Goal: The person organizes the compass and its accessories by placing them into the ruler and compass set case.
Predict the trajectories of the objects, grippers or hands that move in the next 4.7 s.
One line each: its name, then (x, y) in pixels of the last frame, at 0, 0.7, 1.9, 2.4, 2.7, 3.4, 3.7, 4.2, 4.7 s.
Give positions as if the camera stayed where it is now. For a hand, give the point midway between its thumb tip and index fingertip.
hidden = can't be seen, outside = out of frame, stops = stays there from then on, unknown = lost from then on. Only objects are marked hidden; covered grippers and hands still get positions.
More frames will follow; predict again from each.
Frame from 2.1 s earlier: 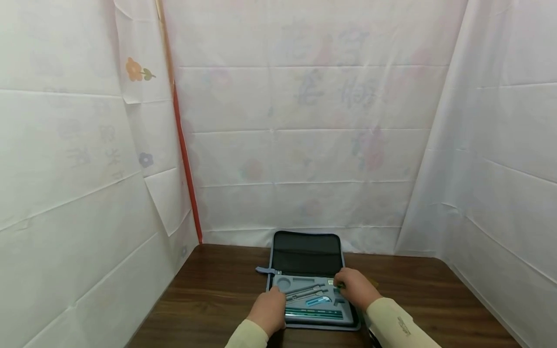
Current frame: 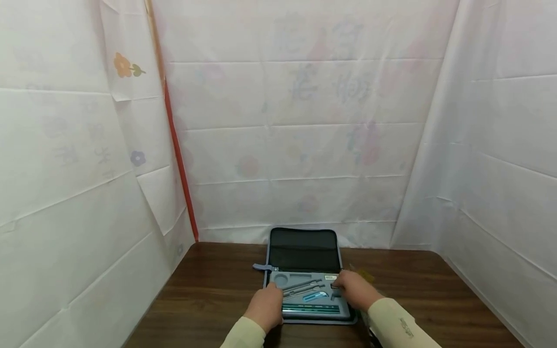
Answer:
small roll of clear tape: hidden hidden hidden hidden hidden (322, 291) (304, 280) (287, 275) (281, 276)
right hand: (332, 289) (366, 314) unknown

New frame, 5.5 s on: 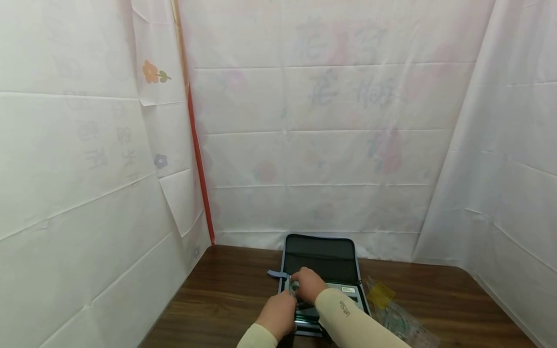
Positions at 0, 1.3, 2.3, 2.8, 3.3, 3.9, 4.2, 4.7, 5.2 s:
green compass pen-holder attachment: hidden hidden hidden hidden hidden (406, 336) (403, 331) (402, 333) (372, 305)
left hand: (285, 323) (292, 310) (289, 316) (290, 314) (290, 314) (290, 314) (290, 314) (290, 314) (311, 306)
right hand: (285, 290) (291, 300) (402, 319) unknown

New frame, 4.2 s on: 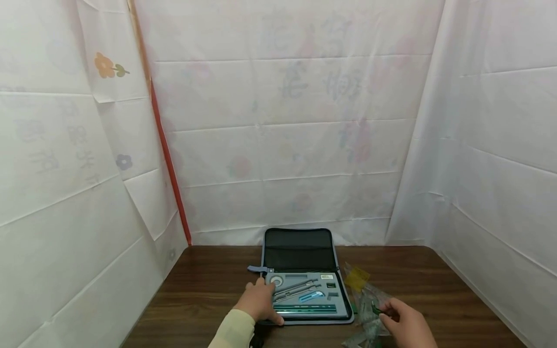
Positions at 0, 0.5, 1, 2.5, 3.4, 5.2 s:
green compass pen-holder attachment: (378, 310) (377, 313) (348, 290) (331, 294) stops
left hand: (272, 307) (272, 307) (292, 297) (316, 292) (270, 307) (271, 306)
right hand: (374, 318) (372, 317) (342, 292) (328, 295) (328, 297) unknown

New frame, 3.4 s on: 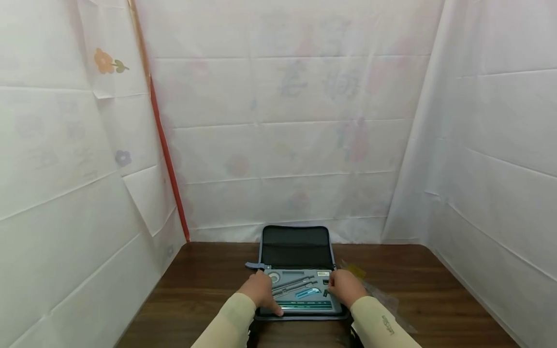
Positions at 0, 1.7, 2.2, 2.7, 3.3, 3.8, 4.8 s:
green lead refill tube: hidden hidden hidden hidden (332, 286) (297, 271) (282, 271)

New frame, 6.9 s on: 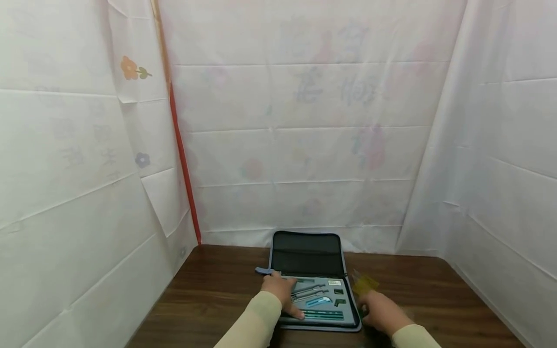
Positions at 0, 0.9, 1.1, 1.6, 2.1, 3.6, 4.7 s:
green lead refill tube: (363, 310) (350, 288) (346, 286) (338, 290) (323, 279) (305, 280) (309, 280)
left hand: (293, 300) (284, 305) (284, 305) (285, 305) (285, 305) (284, 304) (280, 309)
right hand: (354, 319) (341, 293) (337, 291) (324, 297) (314, 286) (299, 290) (372, 325)

